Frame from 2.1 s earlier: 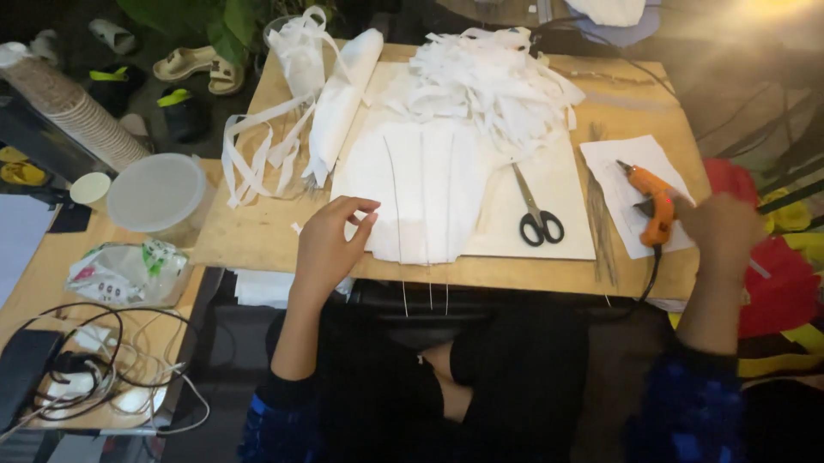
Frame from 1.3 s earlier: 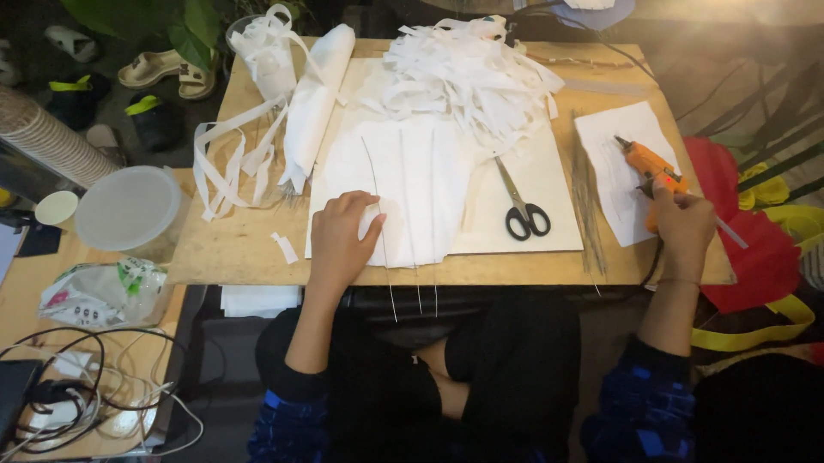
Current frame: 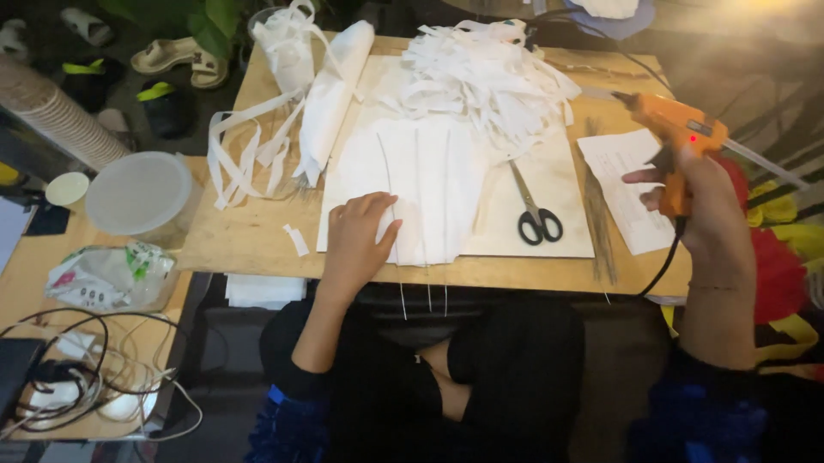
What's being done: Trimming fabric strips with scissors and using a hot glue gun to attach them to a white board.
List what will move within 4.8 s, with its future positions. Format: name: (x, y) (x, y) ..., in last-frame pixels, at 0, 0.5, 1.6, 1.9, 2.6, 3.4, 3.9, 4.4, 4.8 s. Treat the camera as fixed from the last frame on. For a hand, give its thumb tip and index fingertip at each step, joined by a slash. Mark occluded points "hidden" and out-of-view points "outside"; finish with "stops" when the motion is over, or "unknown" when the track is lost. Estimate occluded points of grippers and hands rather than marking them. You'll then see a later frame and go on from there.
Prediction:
orange hot glue gun: (677, 131) (497, 115) (424, 122) (424, 124) (431, 121) (420, 117) (416, 115) (418, 111) (422, 111)
left hand: (398, 221)/(397, 200) (395, 206)/(394, 183) stops
right hand: (679, 144)/(650, 136) (499, 120)/(498, 134) (428, 128)/(435, 153) (429, 130)/(436, 160) (434, 127)/(445, 148) (420, 127)/(439, 136) (415, 131)/(438, 129) (414, 127)/(438, 122) (418, 126)/(441, 121)

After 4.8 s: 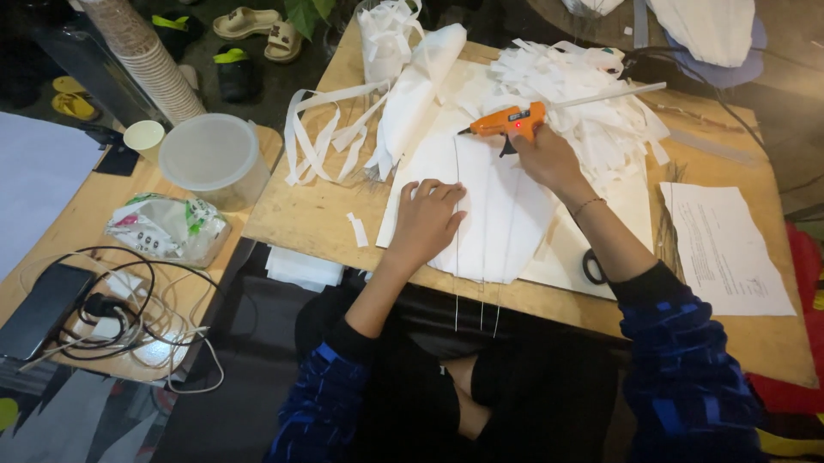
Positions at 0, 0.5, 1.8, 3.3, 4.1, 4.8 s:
orange hot glue gun: (511, 123) (506, 127) (583, 101) (748, 273) stops
white fabric strip: hidden hidden (554, 223) (554, 223) (557, 208) (755, 254)
right hand: (505, 138)/(524, 137) (503, 142)/(520, 143) (593, 98)/(579, 121) (724, 194)/(744, 208) (570, 196)/(565, 190) (758, 207)/(756, 212)

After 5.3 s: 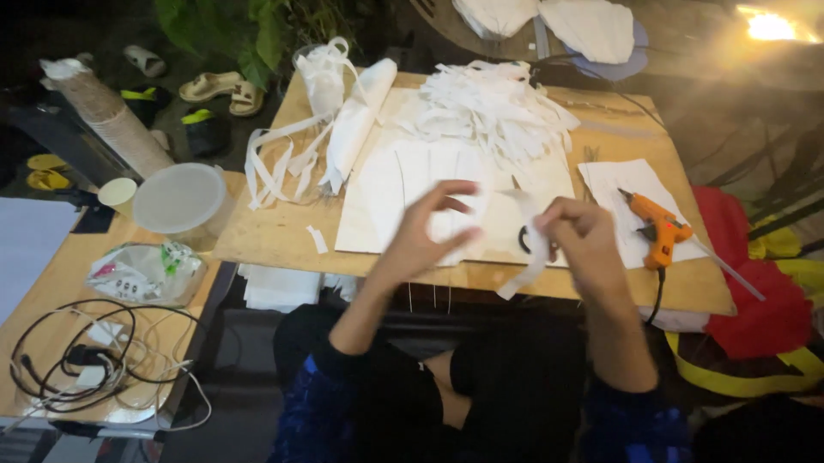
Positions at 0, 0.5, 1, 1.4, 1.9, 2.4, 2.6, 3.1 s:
white fabric strip: (537, 244) (506, 273) (508, 237) (510, 231) (507, 221) (506, 202) (500, 200) (455, 224)
left hand: (478, 233)/(473, 187) (501, 223)/(502, 219) (503, 154)/(499, 149) (504, 162)/(494, 139) (498, 132)/(501, 129) (501, 105)/(500, 111) (490, 101)/(488, 106) (470, 142)/(463, 156)
right hand: (542, 221)/(541, 229) (502, 288)/(508, 282) (496, 297)/(494, 292) (514, 326)/(512, 333) (512, 345)/(509, 352) (504, 337)/(506, 345) (502, 334)/(506, 344) (536, 259)/(538, 254)

